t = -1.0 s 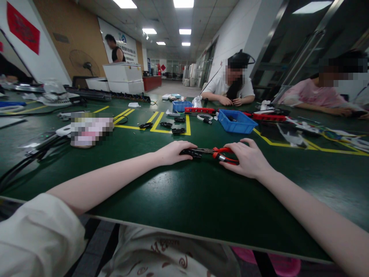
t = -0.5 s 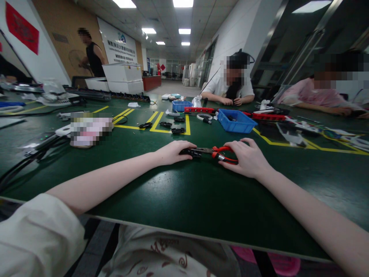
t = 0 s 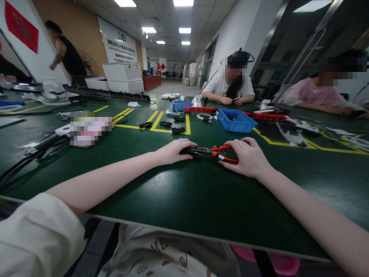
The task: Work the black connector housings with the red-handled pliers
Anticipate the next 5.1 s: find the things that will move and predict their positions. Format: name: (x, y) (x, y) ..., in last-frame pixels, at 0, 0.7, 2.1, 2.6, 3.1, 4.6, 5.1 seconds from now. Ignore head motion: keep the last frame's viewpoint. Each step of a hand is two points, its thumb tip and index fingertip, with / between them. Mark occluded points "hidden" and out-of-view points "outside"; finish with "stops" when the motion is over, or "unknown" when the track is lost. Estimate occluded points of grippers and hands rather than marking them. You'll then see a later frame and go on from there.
left hand: (191, 157)/(198, 147) (191, 157)/(197, 149) (190, 157)/(198, 147) (192, 156)/(199, 146) (194, 157)/(200, 147) (194, 165)/(198, 143) (191, 169)/(198, 150)
right hand: (219, 160)/(222, 145) (220, 160)/(220, 142) (226, 158)/(222, 148) (225, 159)/(222, 148) (225, 159)/(220, 149) (227, 158)/(222, 147) (220, 164)/(221, 149)

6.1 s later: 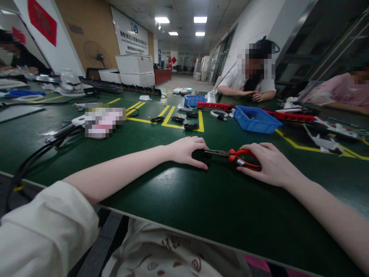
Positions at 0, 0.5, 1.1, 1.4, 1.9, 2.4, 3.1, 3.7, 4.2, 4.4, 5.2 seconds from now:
right hand: (237, 166)/(236, 151) (234, 167)/(235, 151) (234, 166)/(237, 151) (237, 163)/(239, 147) (234, 165)/(236, 150) (235, 165)/(236, 152) (235, 165)/(237, 153) (234, 166)/(237, 154) (234, 164)/(232, 148) (236, 163)/(232, 144) (244, 158)/(242, 145)

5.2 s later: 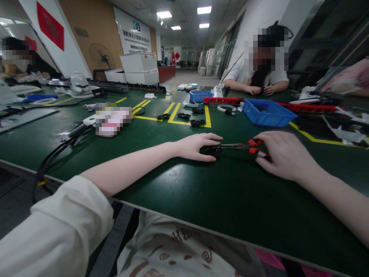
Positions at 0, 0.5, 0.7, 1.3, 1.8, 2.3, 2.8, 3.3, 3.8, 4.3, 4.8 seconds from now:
black connector housing: (211, 151) (212, 150) (212, 150) (214, 152) (215, 152) (215, 152) (217, 153) (221, 154) (221, 157) (214, 154) (215, 154)
left hand: (214, 160)/(223, 146) (213, 157)/(221, 143) (215, 159)/(220, 148) (216, 158)/(218, 152) (216, 158)/(218, 151) (217, 158)/(217, 150) (216, 156)/(221, 149) (215, 155)/(218, 156) (216, 163)/(218, 158) (221, 164)/(214, 155) (219, 162)/(219, 158)
right hand: (255, 153)/(253, 140) (252, 155)/(249, 143) (250, 154)/(248, 142) (247, 158)/(245, 143) (247, 157)/(245, 147) (246, 159)/(246, 149) (246, 159)/(247, 148) (249, 160)/(249, 149) (248, 161)/(249, 149) (245, 160)/(248, 147) (246, 157)/(250, 143)

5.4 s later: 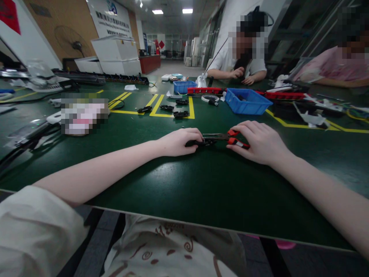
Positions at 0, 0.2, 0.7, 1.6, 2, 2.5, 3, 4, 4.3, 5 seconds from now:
red-handled needle-nose pliers: (229, 138) (229, 139) (228, 143) (229, 142) (226, 143) (226, 143) (227, 143) (225, 144) (222, 142) (226, 137)
left hand: (196, 147)/(202, 147) (196, 147)/(201, 147) (197, 147)/(201, 146) (198, 144)/(204, 143) (198, 145)/(206, 136) (197, 145)/(205, 141) (198, 144)/(207, 138) (197, 144)/(203, 142) stops
right hand: (228, 145)/(228, 131) (228, 147)/(227, 133) (227, 151)/(227, 139) (227, 149)/(228, 138) (224, 151)/(226, 140) (224, 151)/(225, 142) (225, 150)/(227, 142) (223, 150)/(224, 143) (221, 149)/(223, 143) (227, 145)/(225, 132)

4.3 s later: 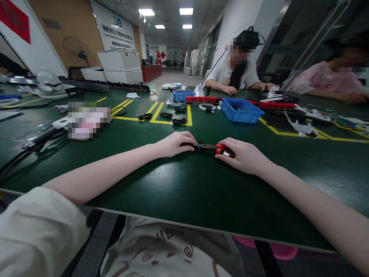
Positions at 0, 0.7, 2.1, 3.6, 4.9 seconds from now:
black connector housing: (195, 147) (196, 146) (193, 148) (190, 153) (189, 152)
left hand: (193, 149)/(199, 147) (195, 148)/(199, 149) (189, 144)/(196, 147) (194, 167)/(196, 153) (195, 165)/(196, 152)
right hand: (217, 155)/(218, 149) (222, 151)/(220, 139) (220, 154)/(220, 141) (216, 157)/(216, 145) (216, 158)/(215, 147)

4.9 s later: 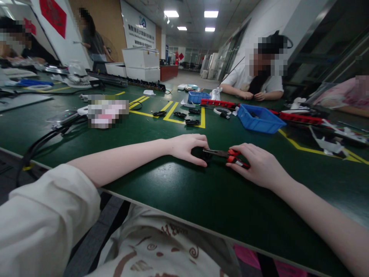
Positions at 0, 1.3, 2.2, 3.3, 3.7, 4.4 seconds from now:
left hand: (205, 167)/(207, 154) (205, 170)/(207, 156) (206, 166)/(215, 150) (204, 170)/(215, 154) (203, 169)/(217, 152) (204, 169)/(209, 154)

